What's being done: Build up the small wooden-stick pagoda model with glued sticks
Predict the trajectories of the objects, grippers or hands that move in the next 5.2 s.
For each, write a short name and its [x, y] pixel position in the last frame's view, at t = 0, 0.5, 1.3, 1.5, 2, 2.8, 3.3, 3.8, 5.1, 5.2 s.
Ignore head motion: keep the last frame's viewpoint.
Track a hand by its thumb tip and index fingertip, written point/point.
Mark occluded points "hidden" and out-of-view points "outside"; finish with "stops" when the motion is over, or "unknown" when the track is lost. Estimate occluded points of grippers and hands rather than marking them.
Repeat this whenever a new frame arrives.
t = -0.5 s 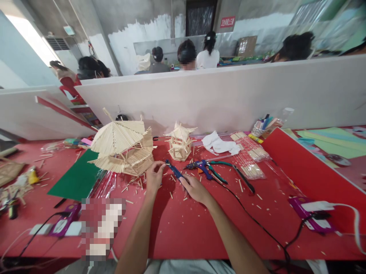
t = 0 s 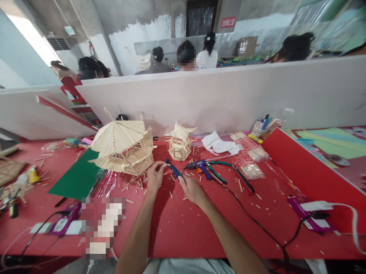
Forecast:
blue cutting pliers: [176, 172] [184, 175] [193, 195] stops
blue hot glue gun: [201, 167] [201, 167] [201, 167] [201, 167] [201, 167] [201, 167] [200, 165] [203, 158] [189, 153] [188, 154]
short wooden stick: [166, 164] [164, 164] [174, 171] [173, 169] [170, 166] [174, 164] [169, 163] [163, 163] [170, 163] [170, 163]
left hand: [165, 165]/[166, 166] [161, 163]/[162, 164] [173, 172]/[173, 172] [171, 169]/[171, 170] [167, 168]/[167, 169] [169, 168]/[173, 165] [168, 164]/[168, 164] [163, 163]/[162, 165] [169, 165]/[170, 165] [169, 165]/[171, 165]
right hand: [180, 176]/[178, 183] [187, 182]/[192, 180] [177, 175]/[176, 175] [175, 172]/[175, 172] [174, 166]/[174, 168] [179, 163]/[180, 166] [203, 171]/[206, 167] [210, 163]/[216, 164] [183, 151]/[184, 154] [182, 152]/[185, 157]

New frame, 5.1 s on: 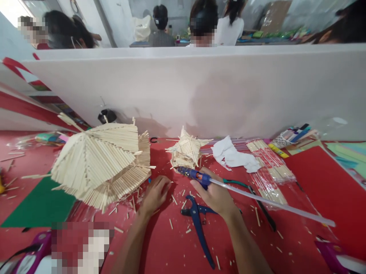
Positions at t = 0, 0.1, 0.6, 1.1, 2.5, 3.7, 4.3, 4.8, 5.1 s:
blue hot glue gun: [198, 177] [196, 177] [196, 177] [195, 176] [215, 178] [205, 183] [207, 183] [220, 182] [220, 182]
short wooden stick: [171, 183] [171, 183] [170, 183] [170, 183] [164, 180] [169, 168] [172, 167] stops
left hand: [170, 185]/[171, 185] [169, 186]/[172, 185] [168, 186]/[171, 185] [168, 186]/[170, 186] [160, 182]/[162, 180] [166, 172]/[167, 170] stops
right hand: [192, 179]/[192, 180] [190, 180]/[192, 183] [190, 180]/[191, 181] [189, 179]/[191, 181] [206, 185]/[205, 192] [207, 196]/[208, 198] [212, 182]/[216, 183] [195, 174]/[197, 169] [194, 172]/[194, 168]

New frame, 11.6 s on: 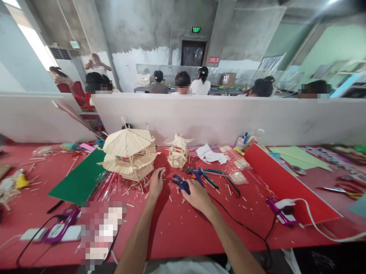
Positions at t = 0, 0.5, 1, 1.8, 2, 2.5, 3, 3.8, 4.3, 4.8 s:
blue cutting pliers: [182, 184] [178, 180] [178, 179] [173, 178] stops
left hand: [163, 172]/[165, 170] [166, 172]/[167, 175] [168, 172]/[168, 174] [170, 172]/[169, 177] [169, 172]/[170, 177] [169, 174]/[170, 176] [169, 174]/[170, 178] stops
right hand: [183, 190]/[184, 183] [178, 178]/[176, 179] [179, 178]/[176, 179] [177, 181]/[174, 181] [178, 180]/[175, 181] [179, 180]/[176, 183] [178, 181]/[174, 182] [177, 182]/[171, 180] stops

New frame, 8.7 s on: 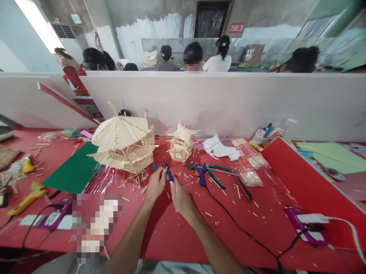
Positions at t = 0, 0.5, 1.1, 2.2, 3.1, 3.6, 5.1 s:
blue cutting pliers: [170, 175] [179, 176] [179, 179] [175, 183] [174, 180] [172, 180] [178, 188]
left hand: [166, 170]/[166, 177] [172, 173]/[170, 180] [164, 168]/[162, 168] [164, 170]/[165, 169] [164, 172]/[165, 171] [163, 173]/[164, 171] [160, 168]/[161, 167]
right hand: [172, 182]/[170, 178] [182, 174]/[176, 178] [180, 177]/[176, 179] [176, 182]/[171, 185] [176, 183]/[170, 183] [173, 183]/[169, 185] [174, 187]/[178, 175]

